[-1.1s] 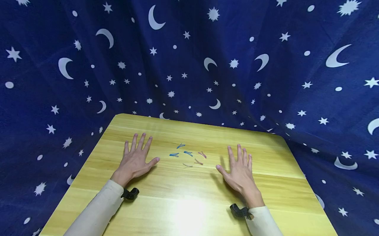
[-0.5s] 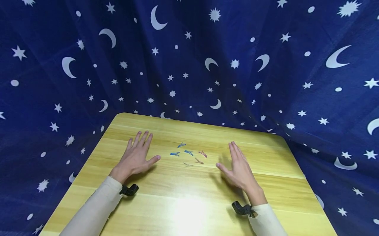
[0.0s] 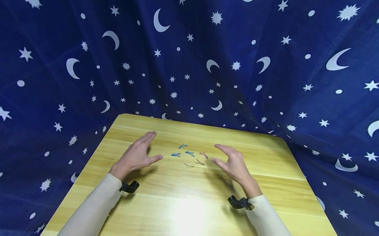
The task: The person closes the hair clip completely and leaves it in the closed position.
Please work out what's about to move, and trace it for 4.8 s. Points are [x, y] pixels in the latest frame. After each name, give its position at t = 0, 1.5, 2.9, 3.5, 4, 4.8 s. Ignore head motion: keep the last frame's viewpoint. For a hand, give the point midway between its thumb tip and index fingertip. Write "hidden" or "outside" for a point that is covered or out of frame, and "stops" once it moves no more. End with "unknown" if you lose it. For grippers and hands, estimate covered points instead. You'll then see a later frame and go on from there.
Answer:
blue snap hair clip: [176, 155] [176, 155] [176, 155] [177, 154] [177, 158] [175, 169]
left hand: [161, 146] [174, 152] [178, 155] [179, 153] [178, 157] [176, 168]
right hand: [218, 153] [186, 153] [180, 156] [183, 153] [183, 159] [180, 169]

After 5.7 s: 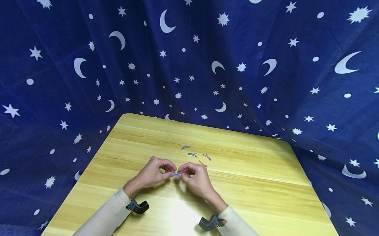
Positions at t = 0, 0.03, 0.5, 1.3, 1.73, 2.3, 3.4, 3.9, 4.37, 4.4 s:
blue snap hair clip: [176, 174] [176, 174] [176, 175] [177, 174] [177, 171] [174, 175] [168, 183] stops
left hand: [178, 175] [178, 175] [179, 177] [179, 175] [179, 173] [175, 178] [169, 186] stops
right hand: [182, 176] [182, 176] [181, 177] [182, 175] [183, 173] [179, 177] [173, 186] stops

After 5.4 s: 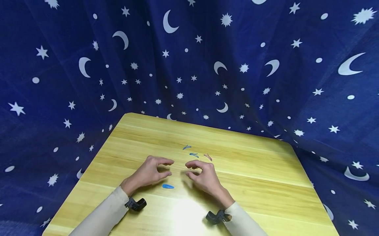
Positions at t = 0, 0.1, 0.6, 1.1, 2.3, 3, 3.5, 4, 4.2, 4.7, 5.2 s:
left hand: [176, 170] [177, 169] [184, 165] [191, 165] [195, 166] [195, 167] [195, 168] [194, 168] stops
right hand: [189, 172] [191, 171] [199, 168] [201, 168] [199, 169] [199, 169] [200, 169] [199, 168] stops

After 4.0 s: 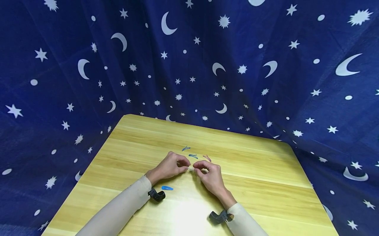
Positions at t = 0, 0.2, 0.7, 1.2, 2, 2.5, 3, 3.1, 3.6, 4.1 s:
white snap hair clip: [191, 168] [190, 168] [190, 169] [188, 169] [188, 166] [184, 166] [177, 168] [176, 168] [171, 174] [169, 177]
left hand: [193, 169] [193, 169] [192, 170] [190, 170] [191, 167] [185, 167] [178, 168] [177, 169] [172, 175] [171, 179]
right hand: [198, 170] [197, 170] [196, 171] [195, 170] [195, 167] [190, 168] [183, 170] [182, 170] [178, 176] [175, 179]

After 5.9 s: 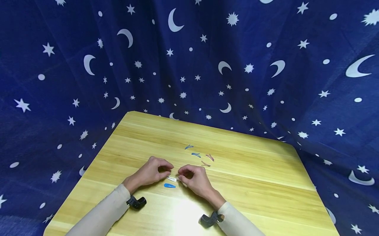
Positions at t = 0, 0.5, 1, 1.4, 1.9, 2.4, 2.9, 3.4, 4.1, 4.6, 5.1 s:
left hand: [175, 173] [183, 165] [191, 160] [196, 159] [201, 160] [206, 161] [208, 162] [209, 163] stops
right hand: [182, 177] [191, 172] [201, 165] [208, 164] [212, 164] stops

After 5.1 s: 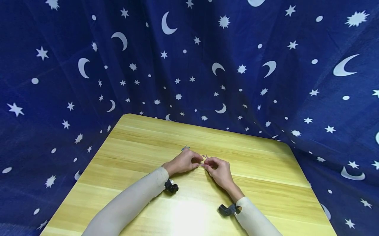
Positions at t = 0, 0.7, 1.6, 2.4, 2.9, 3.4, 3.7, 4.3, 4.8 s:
left hand: [206, 165] [204, 164] [201, 165] [198, 166] stops
right hand: [208, 166] [208, 165] [205, 166] [202, 166] stops

